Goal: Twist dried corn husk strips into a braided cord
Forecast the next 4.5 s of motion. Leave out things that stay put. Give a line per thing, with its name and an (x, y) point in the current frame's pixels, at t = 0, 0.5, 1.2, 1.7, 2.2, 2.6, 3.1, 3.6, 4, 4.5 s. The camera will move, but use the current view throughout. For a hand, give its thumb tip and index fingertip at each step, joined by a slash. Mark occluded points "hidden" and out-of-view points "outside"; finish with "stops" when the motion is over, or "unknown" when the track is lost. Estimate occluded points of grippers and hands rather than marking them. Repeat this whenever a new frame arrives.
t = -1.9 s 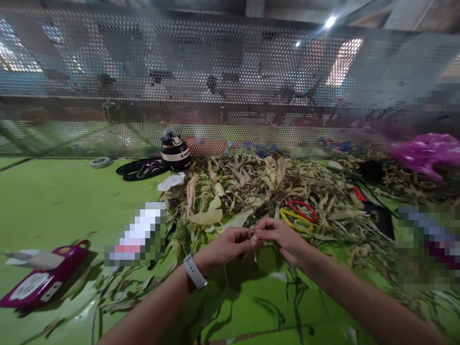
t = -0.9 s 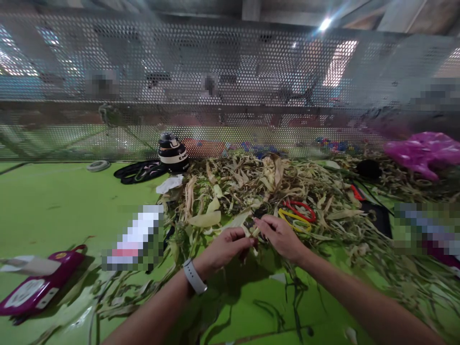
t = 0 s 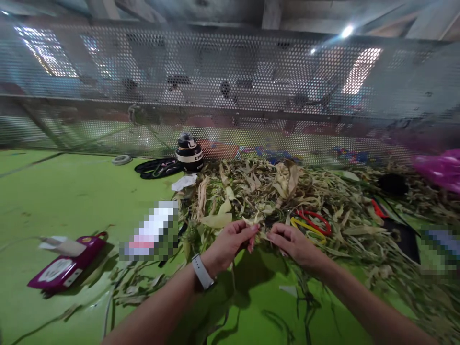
knotted corn husk strips: (254, 225) (257, 226) (253, 227) (266, 277) (265, 284) (259, 235) (263, 232) (256, 235) (256, 230) (256, 241)
left hand: (260, 226)/(256, 235) (262, 229)/(262, 229) (263, 232)/(260, 228) (273, 276)/(274, 283) (275, 285)/(270, 291) (268, 240)/(265, 248) (265, 235)/(265, 243) (260, 227)/(258, 233) (255, 223)/(258, 228) (258, 233)/(259, 236)
right hand: (266, 234)/(274, 243) (256, 244)/(263, 255) (257, 259)/(265, 268) (262, 259)/(274, 268) (262, 258)/(270, 267) (266, 238)/(279, 252) (272, 224)/(276, 245) (261, 243)/(267, 255) (271, 234)/(272, 245) (262, 244)/(268, 255)

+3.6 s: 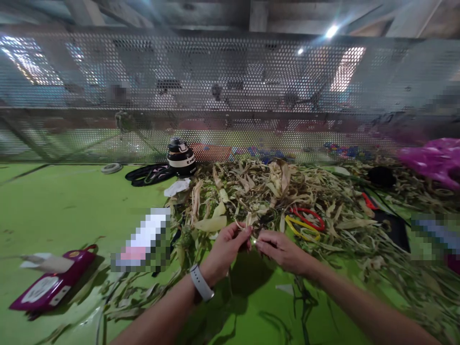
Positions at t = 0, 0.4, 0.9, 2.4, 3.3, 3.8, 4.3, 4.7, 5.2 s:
knotted corn husk strips: (251, 236) (250, 231) (250, 242) (258, 247) (258, 251) (268, 285) (268, 322) stops
pale corn husk piece: hidden hidden hidden hidden hidden (276, 196) (267, 184) (262, 189) (259, 222)
left hand: (254, 228)/(252, 233) (249, 224)/(252, 229) (252, 234)/(253, 237) (267, 258)/(263, 261) (260, 262)/(260, 259) (265, 287)/(272, 287) (249, 231)/(251, 234) (237, 206)/(242, 201) (251, 220)/(257, 212)
right hand: (256, 243)/(262, 255) (266, 234)/(267, 244) (256, 244)/(263, 255) (260, 239)/(264, 253) (294, 194)/(297, 211) (270, 200)/(271, 204) (265, 184)/(268, 189) (267, 188)/(266, 189) (261, 220)/(249, 207)

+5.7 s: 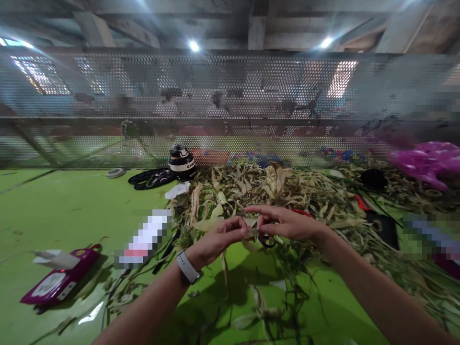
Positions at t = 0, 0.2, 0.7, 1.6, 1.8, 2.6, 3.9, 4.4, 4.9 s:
pale corn husk piece: (252, 236) (249, 236) (248, 232) (287, 206) hidden hidden hidden hidden hidden
broad pale green corn husk: (249, 222) (249, 222) (249, 222) (249, 222) (246, 223) (262, 205) (261, 230) (256, 226) (237, 214)
left hand: (250, 233)/(248, 235) (248, 241)/(246, 245) (234, 255)/(239, 250) (240, 247)/(246, 241) (236, 240)/(239, 232) (250, 226)/(246, 220) (261, 240)/(251, 244) (255, 243)/(251, 247) (240, 218)/(238, 221)
right hand: (261, 230)/(244, 211) (266, 223)/(253, 213) (275, 214)/(269, 214) (301, 187)/(298, 184) (301, 187)/(298, 185) (269, 205)/(267, 205) (261, 235)/(263, 243) (257, 247)/(266, 253) (443, 145)/(385, 183)

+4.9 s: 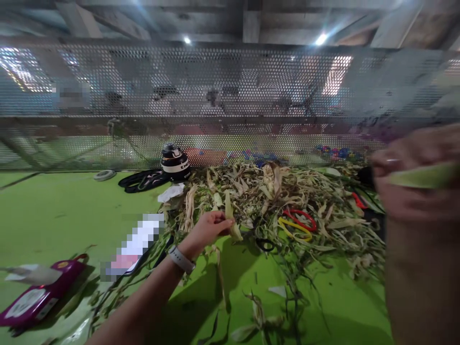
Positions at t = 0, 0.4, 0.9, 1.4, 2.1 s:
broad pale green corn husk: (232, 220) (235, 217) (234, 209) (229, 210) (238, 208)
narrow pale green husk strip: (424, 176) (268, 206) (256, 204) (253, 206) hidden
left hand: (237, 221)/(235, 225) (239, 216)/(238, 220) (239, 211)/(239, 214) (237, 211)/(235, 217) unknown
right hand: (457, 144)/(391, 185) (267, 199)/(270, 205) (255, 218)/(257, 225) (257, 206)/(258, 211) (253, 218)/(252, 219)

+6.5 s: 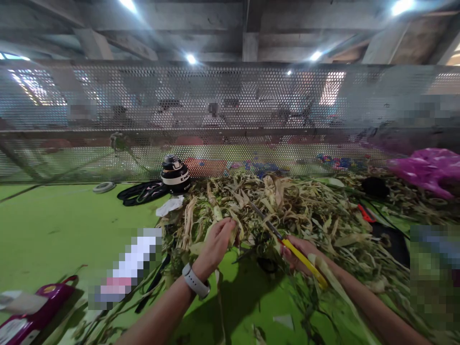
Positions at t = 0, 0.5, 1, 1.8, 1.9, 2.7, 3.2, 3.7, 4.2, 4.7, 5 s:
broad pale green corn husk: (238, 228) (243, 231) (247, 237) (248, 236) (254, 241) (263, 241) (263, 233) (247, 219) (239, 217) (240, 222) (244, 216)
red and yellow scissors: hidden hidden (305, 245) (298, 237) (307, 241) stops
left hand: (234, 221)/(229, 228) (247, 230)/(250, 238) (248, 239)/(250, 250) (252, 240)/(257, 242) (257, 248)/(262, 251) (263, 255)/(264, 266) (258, 252)/(259, 260) (253, 235)/(257, 244) (253, 235)/(256, 244) (257, 239)/(259, 248) (256, 238)/(257, 245)

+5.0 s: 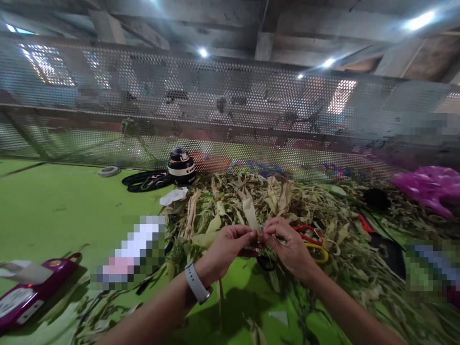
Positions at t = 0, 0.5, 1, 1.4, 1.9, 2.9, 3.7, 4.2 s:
broad pale green corn husk: (250, 213) (250, 212) (249, 213) (255, 221) (254, 221) (255, 217) (249, 218) (248, 218)
right hand: (264, 235)/(263, 240) (264, 235)/(266, 238) (264, 246)/(260, 236) (263, 249)/(259, 251) (260, 248)/(256, 251) (266, 247)/(263, 246) (268, 232)/(269, 229) (270, 234)/(268, 241)

